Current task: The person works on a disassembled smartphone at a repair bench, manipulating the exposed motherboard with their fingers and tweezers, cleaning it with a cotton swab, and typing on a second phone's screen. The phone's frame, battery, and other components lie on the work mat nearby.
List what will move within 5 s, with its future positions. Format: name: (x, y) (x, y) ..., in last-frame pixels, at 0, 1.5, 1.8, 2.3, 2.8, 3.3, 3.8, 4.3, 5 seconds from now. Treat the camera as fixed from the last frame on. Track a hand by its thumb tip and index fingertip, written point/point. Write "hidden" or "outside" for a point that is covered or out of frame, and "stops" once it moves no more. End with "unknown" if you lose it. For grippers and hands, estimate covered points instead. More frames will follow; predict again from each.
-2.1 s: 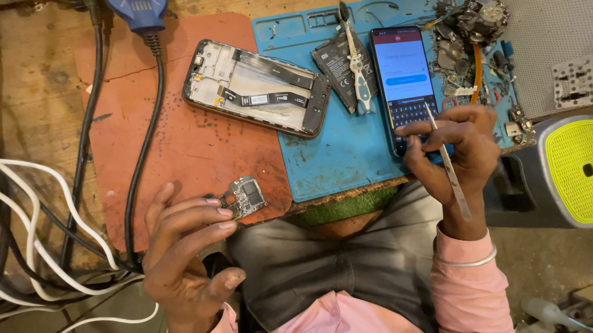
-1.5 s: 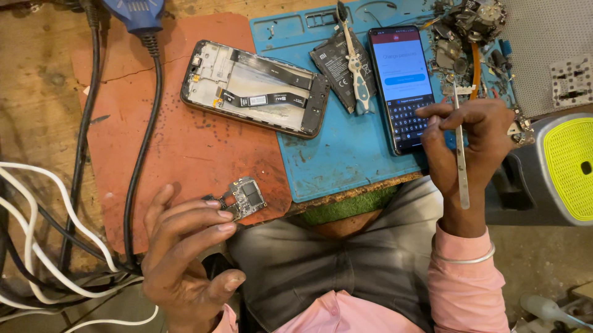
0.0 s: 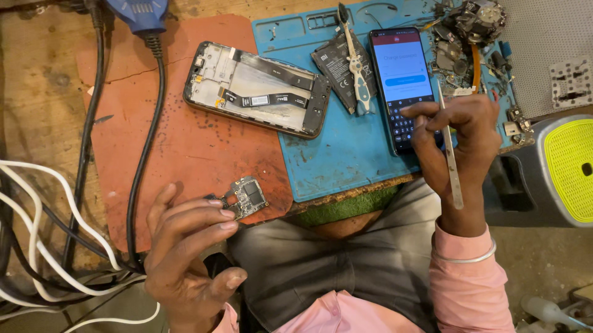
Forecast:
small phone motherboard: (241, 200) (241, 199) (241, 199) (243, 201) (249, 202) stops
metal tweezers: (449, 148) (450, 133) (451, 121) (348, 246) (278, 190) (265, 180) (345, 142) (428, 102) (274, 181)
left hand: (247, 273)/(228, 224) (246, 273)/(227, 225) (251, 266)/(230, 220) (266, 211)/(237, 181) (263, 208)/(242, 180) (267, 206)/(243, 180) (270, 207)/(246, 179) (269, 208)/(244, 181) (271, 205)/(247, 178)
right hand: (420, 119)/(432, 127) (423, 113)/(442, 107) (421, 113)/(443, 92) (367, 222)/(345, 201) (297, 205)/(286, 180) (275, 191)/(275, 175) (416, 120)/(420, 113) (431, 105)/(434, 102) (282, 191)/(283, 178)

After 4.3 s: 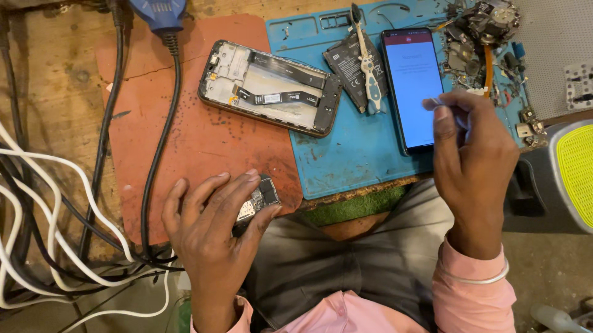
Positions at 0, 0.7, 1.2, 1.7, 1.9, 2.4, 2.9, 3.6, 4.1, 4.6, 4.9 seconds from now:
metal tweezers: (439, 103) (283, 179) (311, 171) (432, 92) (467, 99) (439, 165) (457, 138) (456, 137) (446, 160) (441, 133) (445, 132)
right hand: (442, 106)/(445, 103) (291, 189)/(292, 176) (334, 181)/(329, 160) (434, 93)/(426, 82) (459, 110)/(449, 93) (424, 147)/(421, 135) (448, 127)/(442, 116) (449, 129)/(440, 116) (428, 146)/(422, 133) (430, 122)/(423, 112) (434, 120)/(427, 111)

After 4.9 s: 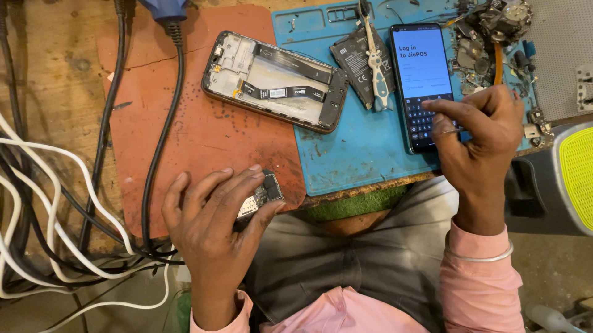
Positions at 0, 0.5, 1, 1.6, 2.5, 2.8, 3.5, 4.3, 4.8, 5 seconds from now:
small phone motherboard: (260, 196) (259, 196) (258, 196) (261, 195) (268, 191) stops
metal tweezers: (449, 131) (449, 133) (447, 116) (479, 162) (293, 180) (293, 184) (296, 186) (290, 181) (291, 179) (295, 190)
right hand: (439, 118)/(432, 109) (435, 121)/(427, 110) (440, 108)/(434, 100) (447, 144)/(450, 132) (307, 195)/(296, 173) (305, 195)/(297, 177) (314, 202)/(300, 182) (309, 199)/(295, 179) stops

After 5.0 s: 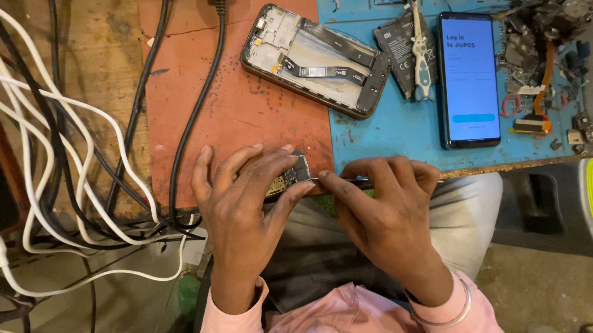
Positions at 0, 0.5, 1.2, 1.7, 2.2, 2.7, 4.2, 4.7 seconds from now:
small phone motherboard: (291, 174) (291, 175) (288, 179) (283, 174) (277, 169) stops
metal tweezers: (317, 179) (313, 160) (381, 203) hidden hidden hidden (330, 137) (330, 137)
white and blue toothbrush: (420, 45) (420, 45) (420, 45) (421, 45) (421, 45) (353, 167) (296, 118) (296, 118)
left hand: (306, 183)/(289, 160) (304, 183)/(289, 159) (296, 195)/(278, 158) (320, 268)/(298, 247) (288, 180)/(262, 146) (291, 183)/(271, 148) (289, 184)/(263, 149) (288, 182)/(264, 149)
right hand: (330, 190)/(319, 166) (320, 176)/(317, 157) (375, 213)/(372, 193) (411, 200)/(418, 189) (407, 95)/(432, 71) (398, 199)/(381, 154) (494, 113)/(504, 76) (451, 119)/(517, 83)

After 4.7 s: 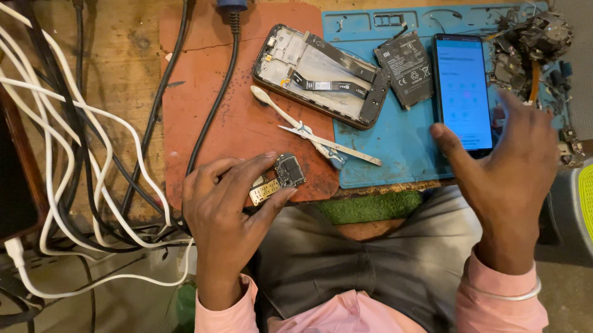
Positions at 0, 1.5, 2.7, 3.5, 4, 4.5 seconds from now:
black smartphone with lit screen: (462, 94) (495, 58) (490, 62) (524, 61) (517, 69) (511, 69)
right hand: (447, 130)/(507, 97) (551, 48)/(493, 58) (551, 49)/(503, 55) (566, 55)/(529, 52) (560, 71)/(530, 90) (565, 63)/(527, 64)

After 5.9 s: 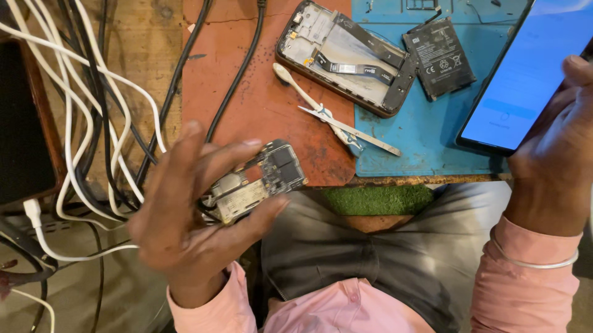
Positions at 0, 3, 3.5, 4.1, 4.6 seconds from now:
small phone motherboard: (259, 181) (279, 162) (278, 162) (284, 160) (292, 158)
metal tweezers: (351, 130) (351, 130) (351, 130) (351, 130) (365, 122)
left hand: (286, 190)/(191, 125) (292, 178)/(270, 136) (292, 178)/(273, 135) (297, 182)/(275, 133) (296, 178)/(283, 134)

